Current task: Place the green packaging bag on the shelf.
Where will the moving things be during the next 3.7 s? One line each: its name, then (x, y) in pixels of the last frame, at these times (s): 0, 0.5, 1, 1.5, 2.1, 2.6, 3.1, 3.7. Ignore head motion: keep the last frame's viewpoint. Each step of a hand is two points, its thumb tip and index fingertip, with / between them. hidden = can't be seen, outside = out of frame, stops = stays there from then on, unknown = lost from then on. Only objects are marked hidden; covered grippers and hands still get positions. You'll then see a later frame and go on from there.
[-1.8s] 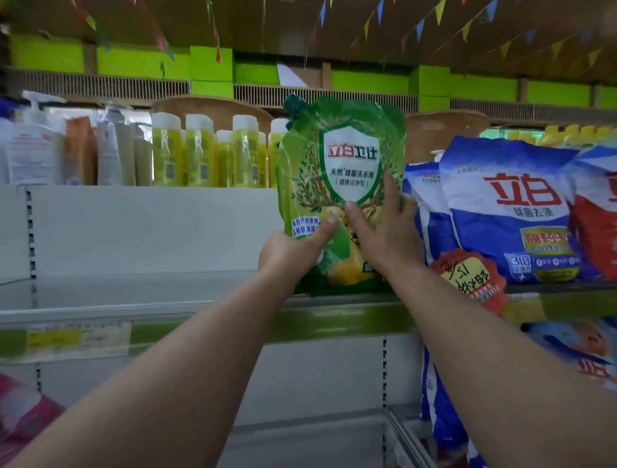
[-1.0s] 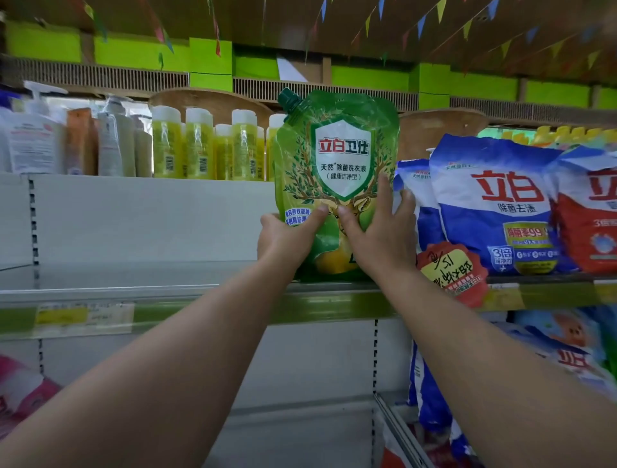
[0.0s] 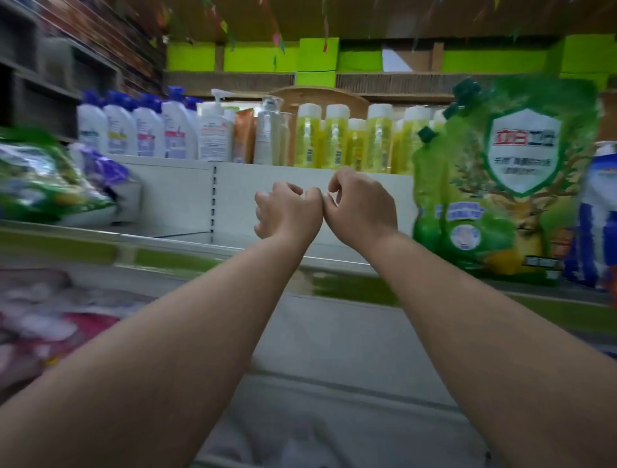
green detergent pouch: (43, 179) (43, 179) (43, 179) (42, 174) (127, 163) (236, 164) (332, 179) (379, 191)
left hand: (306, 188)/(303, 193) (122, 174)/(113, 179) (24, 168)/outside (47, 171)/(43, 185) (91, 154)/(94, 165) (185, 150)/(192, 159) (288, 163)/(293, 176) (344, 172)/(336, 182)
right hand: (326, 186)/(331, 188) (131, 183)/(148, 176) (80, 186)/(100, 178) (85, 191)/(102, 184) (144, 170)/(188, 169) (218, 165)/(246, 189) (326, 173)/(353, 195) (396, 181)/(411, 192)

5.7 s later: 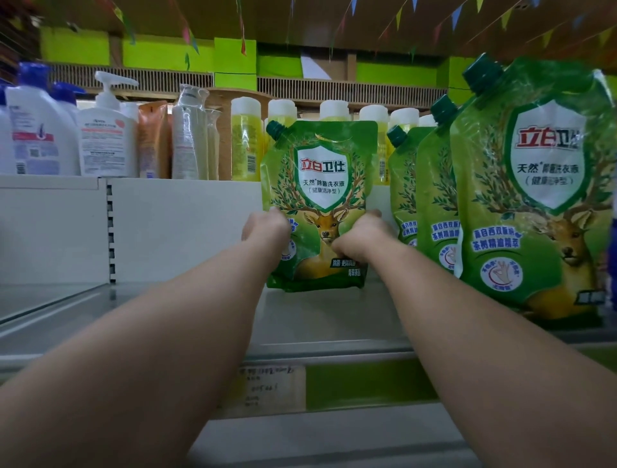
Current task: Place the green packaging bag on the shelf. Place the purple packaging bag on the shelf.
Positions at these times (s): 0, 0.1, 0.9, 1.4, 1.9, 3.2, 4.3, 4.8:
left hand: (274, 208)/(269, 219) (277, 208)/(253, 210) (258, 213)/(246, 224) (45, 208)/(37, 219) outside outside outside outside
right hand: (335, 244)/(367, 221) (340, 230)/(372, 209) (274, 231)/(287, 227) (86, 232)/(111, 224) outside outside (3, 204)/(30, 184) (65, 188)/(81, 199)

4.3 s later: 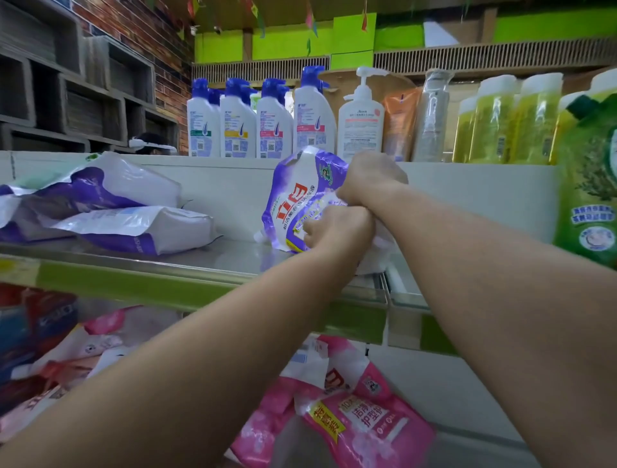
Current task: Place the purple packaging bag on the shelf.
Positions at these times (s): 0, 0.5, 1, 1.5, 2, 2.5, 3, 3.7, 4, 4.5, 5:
purple detergent pouch: (316, 206) (359, 194) (428, 194) (462, 163) (447, 183) (450, 182) (450, 181) (455, 182) stops
left hand: (359, 216)/(343, 218) (342, 203)/(354, 217) (419, 206)/(417, 215) (446, 174)/(432, 169) (431, 191)/(409, 195) (447, 244)/(409, 218) (448, 241)/(402, 216) (438, 194)/(399, 209) (415, 188)/(390, 209) (297, 193)/(275, 209) (131, 197)/(100, 196)
right hand: (347, 183)/(355, 167) (396, 170)/(401, 180) (467, 188)/(473, 192) (501, 185)/(501, 187) (490, 202)/(503, 213) (470, 227)/(480, 219) (477, 222)/(489, 217) (459, 195)/(464, 198) (427, 200)/(434, 204) (307, 205)/(320, 202) (145, 207)/(180, 186)

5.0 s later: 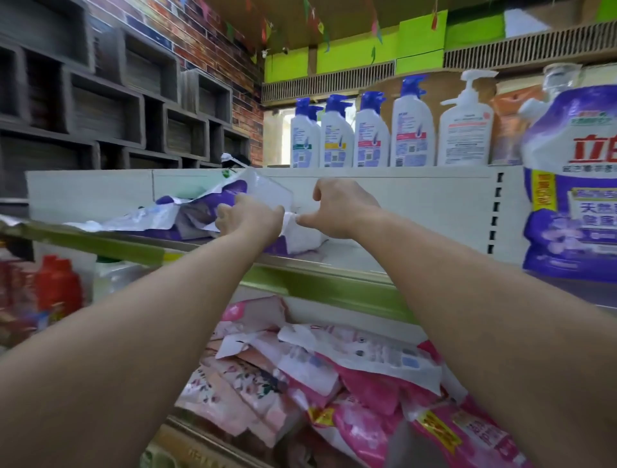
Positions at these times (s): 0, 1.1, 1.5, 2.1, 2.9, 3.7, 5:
purple detergent pouch: (241, 191) (261, 192) (260, 202) (330, 207) (381, 208) (420, 143) (534, 176)
left hand: (274, 204)/(245, 204) (262, 177)/(240, 175) (291, 167)/(282, 167) (395, 175)/(386, 176) (386, 188)/(352, 202) (431, 142)/(426, 189) (477, 151)/(487, 199)
right hand: (293, 212)/(314, 194) (320, 215)/(335, 201) (342, 189)/(359, 174) (386, 229)/(385, 193) (430, 187)/(461, 195) (473, 188)/(466, 192) (581, 178)/(581, 198)

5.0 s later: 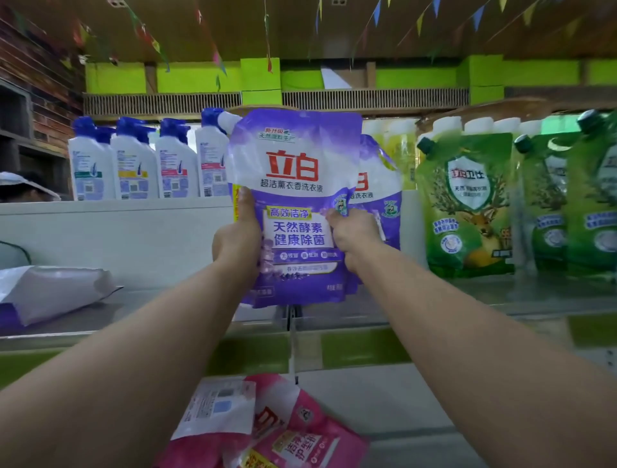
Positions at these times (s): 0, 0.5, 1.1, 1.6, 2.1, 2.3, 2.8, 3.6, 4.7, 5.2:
purple detergent pouch: (294, 206) (366, 208) stops
purple detergent pouch: (50, 295) (50, 295) (50, 295) (50, 295) (50, 295) (50, 295) (50, 295) (44, 289) (126, 285) (142, 255)
left hand: (241, 185)/(262, 228) (318, 185)/(332, 227) (320, 189)/(327, 230) (316, 197)/(329, 225) (304, 194)/(287, 215) (285, 205)/(274, 218) (98, 225)/(71, 229) (69, 275)/(67, 274) (155, 236)/(149, 230) (138, 220)/(137, 218)
right hand: (326, 206)/(327, 221) (392, 204)/(395, 215) (392, 205)/(386, 216) (400, 202)/(393, 214) (386, 191)/(392, 187) (329, 208)/(335, 210) (165, 248)/(180, 232) (158, 264)/(172, 249) (154, 298)/(169, 240) (177, 238)/(175, 238)

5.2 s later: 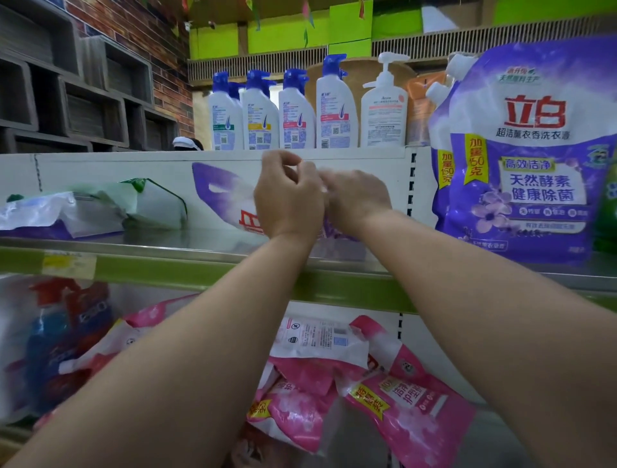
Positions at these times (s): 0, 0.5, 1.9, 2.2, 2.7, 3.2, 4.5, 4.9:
purple detergent pouch: (270, 201) (322, 140) (343, 150) (376, 147) (562, 130) (562, 145) (612, 137) (611, 137)
left hand: (299, 160)/(298, 158) (354, 172)/(341, 137) (295, 146)/(302, 191) (314, 141)/(327, 189) (466, 128)/(457, 185) (479, 136)/(453, 189) (565, 153)/(484, 122) (562, 166)/(478, 129)
right hand: (320, 183)/(316, 183) (393, 158)/(377, 169) (395, 140)/(382, 187) (446, 140)/(432, 179) outside/(609, 164) outside/(603, 179) (583, 154)/outside (590, 154)/outside

